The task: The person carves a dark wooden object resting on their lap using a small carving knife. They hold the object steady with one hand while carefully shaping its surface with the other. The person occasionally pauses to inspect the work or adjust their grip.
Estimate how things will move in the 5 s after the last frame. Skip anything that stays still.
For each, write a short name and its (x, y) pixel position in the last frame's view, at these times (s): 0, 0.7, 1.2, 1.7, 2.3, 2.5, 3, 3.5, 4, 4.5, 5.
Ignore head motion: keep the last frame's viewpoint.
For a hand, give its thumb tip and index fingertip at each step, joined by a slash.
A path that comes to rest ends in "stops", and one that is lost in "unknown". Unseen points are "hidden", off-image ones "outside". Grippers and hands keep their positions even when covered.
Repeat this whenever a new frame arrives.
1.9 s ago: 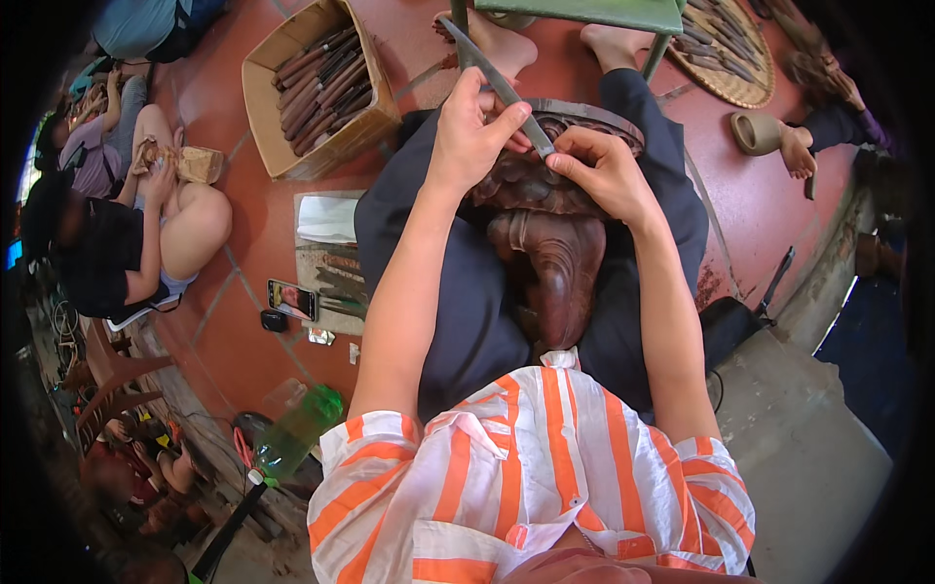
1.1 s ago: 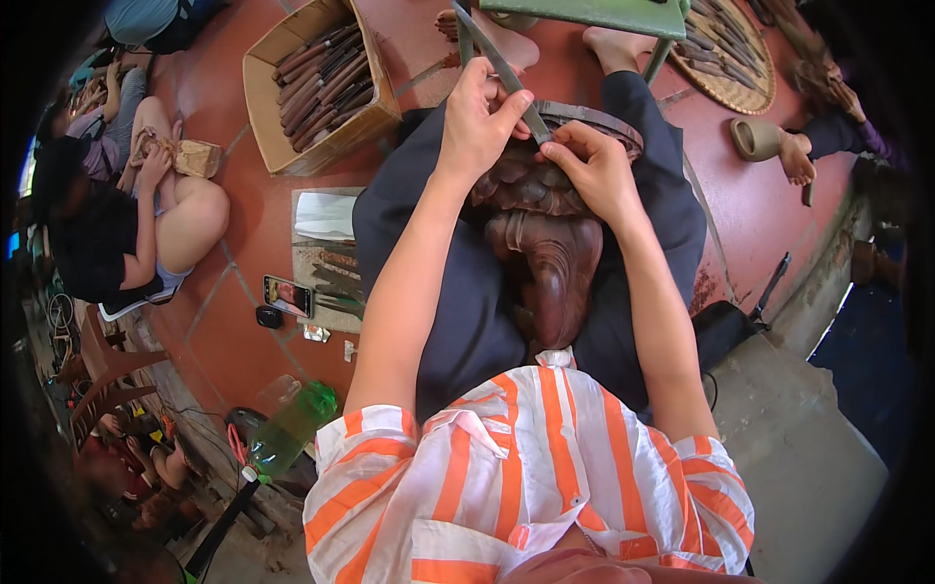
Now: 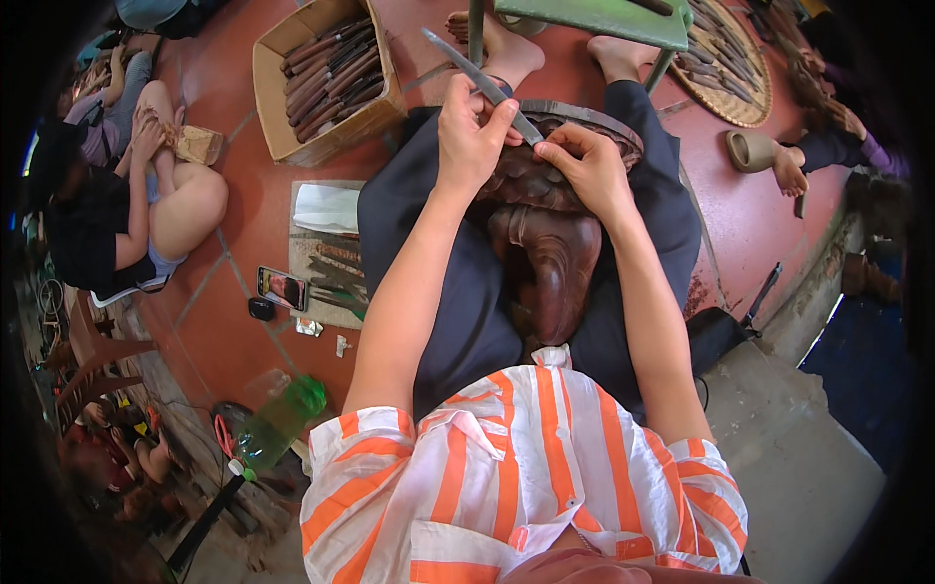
flat steel carving knife: (486, 86) (471, 100) (475, 115) (467, 100) (469, 128) (461, 116) (448, 122) (474, 107) (482, 91) (484, 93) (495, 89)
left hand: (513, 100)/(496, 86) (505, 110)/(483, 97) (507, 125)/(486, 114) (500, 111)/(477, 98) (495, 126)/(474, 115) (493, 121)/(471, 110) (483, 124)/(461, 114) (500, 114)/(483, 100) (508, 103)/(493, 91) (508, 102)/(493, 91) (519, 102)/(506, 91)

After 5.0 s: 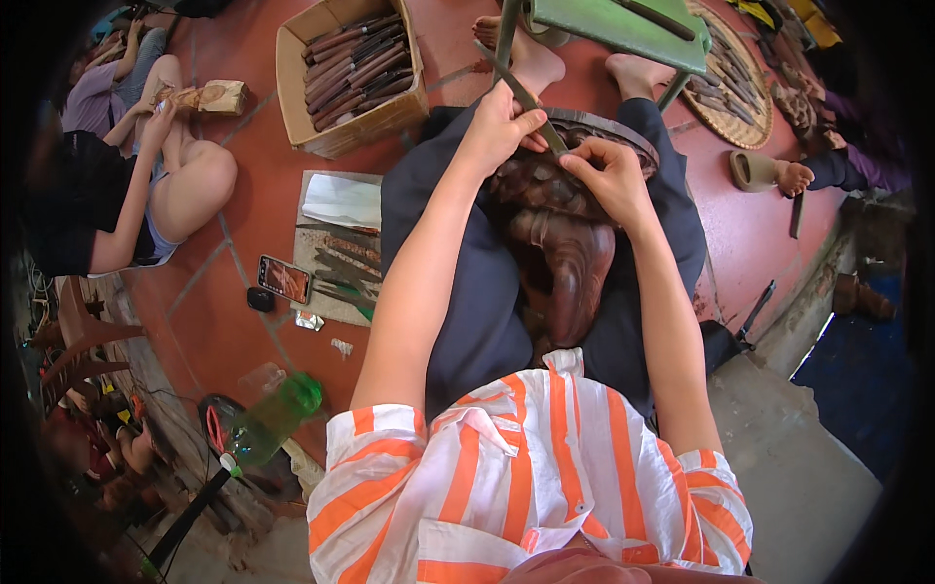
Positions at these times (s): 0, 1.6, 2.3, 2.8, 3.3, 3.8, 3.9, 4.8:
flat steel carving knife: (523, 96) (537, 89) (539, 93) (543, 94) (541, 86) (560, 85) (560, 84) (579, 87)
left hand: (544, 111)/(532, 99) (502, 38)/(532, 73) (510, 47)/(535, 84) (506, 38)/(531, 61) (512, 34)/(533, 62) (548, 29)/(564, 58) (551, 29)/(567, 56) (583, 35)/(594, 65)

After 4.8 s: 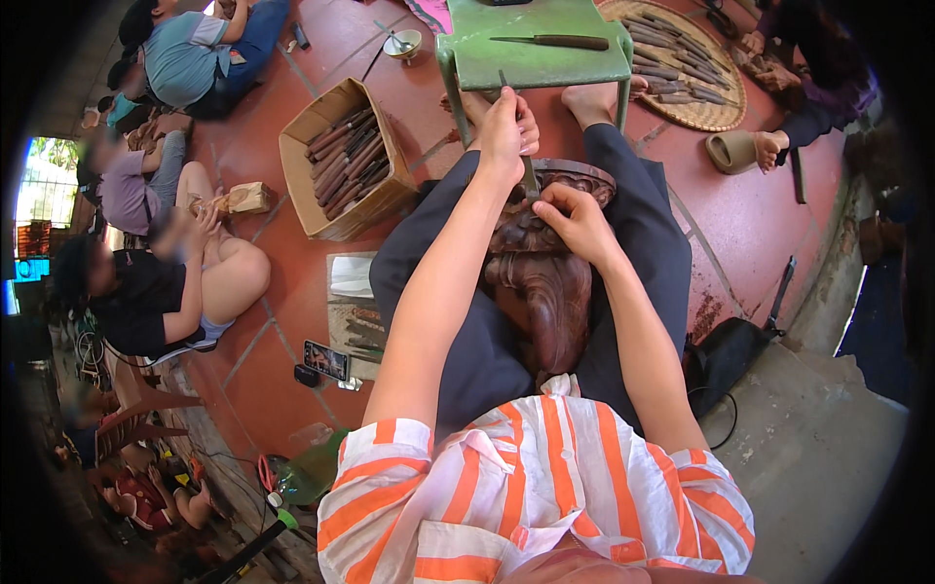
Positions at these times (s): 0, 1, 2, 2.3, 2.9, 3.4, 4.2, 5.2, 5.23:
flat steel carving knife: (517, 134) (525, 130) (534, 132) (532, 135) (533, 133) (532, 135) (548, 128) (560, 131) (562, 133)
left hand: (505, 86)/(522, 110) (520, 83)/(530, 115) (534, 87)/(546, 121) (529, 92)/(542, 126) (528, 95)/(545, 129) (530, 94)/(548, 128) (551, 95)/(558, 128) (563, 96)/(567, 128) (563, 97)/(568, 128)

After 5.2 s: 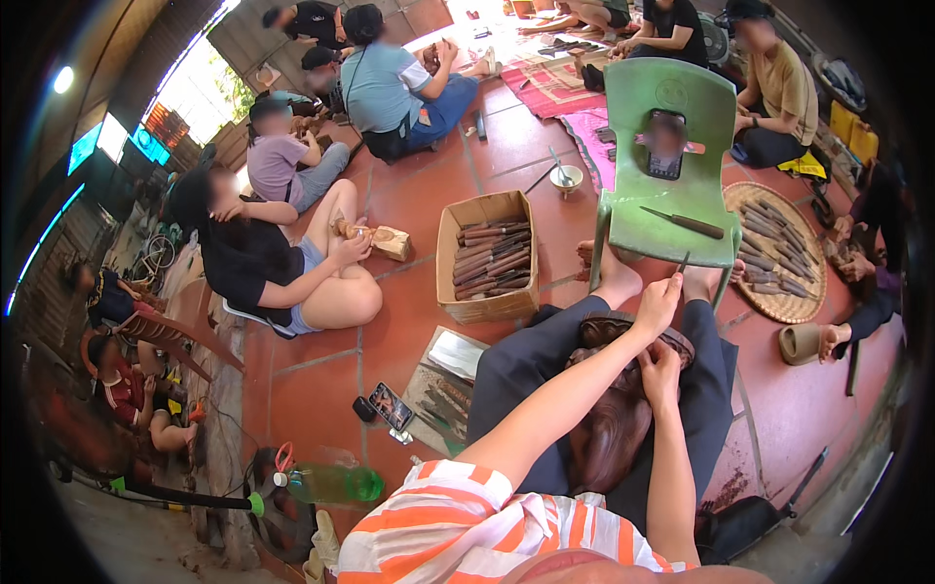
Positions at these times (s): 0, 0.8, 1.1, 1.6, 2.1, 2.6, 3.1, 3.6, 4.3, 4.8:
flat steel carving knife: (666, 302) (648, 297) (648, 298) (647, 293) (647, 289) (641, 291) (628, 292) (620, 295) (616, 298) (604, 294)
left hand: (676, 272)/(672, 299) (655, 264)/(657, 293) (655, 266)/(658, 296) (650, 260)/(655, 289) (654, 260)/(652, 290) (646, 256)/(646, 286) (629, 256)/(633, 287) (619, 258)/(623, 287) (610, 256)/(614, 284) (595, 257)/(604, 284)
right hand: (635, 352)/(639, 353) (629, 349)/(636, 351) (630, 352)/(637, 355) (627, 346)/(636, 348) (628, 345)/(637, 350) (626, 345)/(632, 350) (620, 351)/(627, 354) (621, 350)/(627, 352) (618, 351)/(624, 352) (612, 349)/(618, 348)

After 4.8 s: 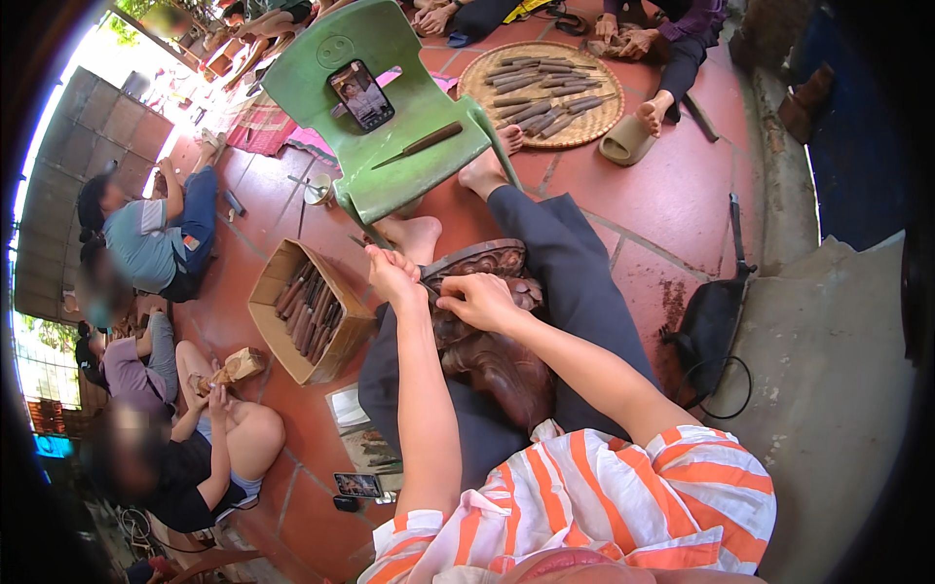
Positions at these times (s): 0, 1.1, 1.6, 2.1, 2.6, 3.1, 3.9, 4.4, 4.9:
flat steel carving knife: (394, 267) (449, 237) (454, 225) (462, 225) (467, 226) (481, 245) (494, 239) (500, 240) (494, 244)
left hand: (363, 244)/(388, 259) (446, 201)/(457, 224) (452, 192)/(466, 218) (463, 188)/(473, 215) (470, 194)/(478, 223) (493, 205)/(492, 233) (506, 211)/(503, 239) (515, 215)/(508, 242) (513, 216)/(507, 244)
right hand: (441, 302)/(448, 296) (451, 303)/(463, 251) (454, 292)/(465, 246) (456, 289)/(463, 261) (454, 292)/(462, 269) (461, 296)/(472, 284) (465, 297)/(467, 285) stops

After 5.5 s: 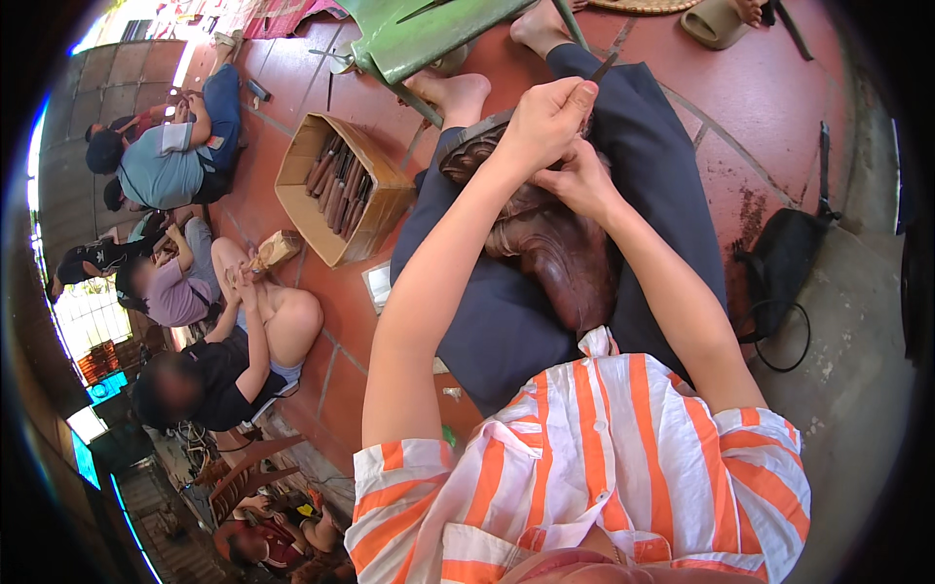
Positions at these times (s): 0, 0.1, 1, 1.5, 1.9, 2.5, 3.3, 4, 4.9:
flat steel carving knife: (573, 111) (569, 112) (515, 95) (515, 90) (507, 88) (488, 91) (478, 92) (471, 97) (468, 105)
left hand: (594, 84)/(582, 113) (592, 85)/(580, 115) (525, 51)/(532, 82) (520, 49)/(534, 81) (506, 47)/(521, 80) (480, 48)/(500, 74) (462, 53)/(490, 58) (445, 59)/(477, 89) (443, 65)/(472, 94)
right hand: (523, 174)/(522, 162) (522, 178)/(522, 165) (506, 172)/(527, 160) (510, 164)/(530, 156) (506, 166)/(526, 156) (506, 162)/(523, 153) (511, 168)/(520, 154) (507, 173)/(522, 161) (505, 173)/(520, 161)

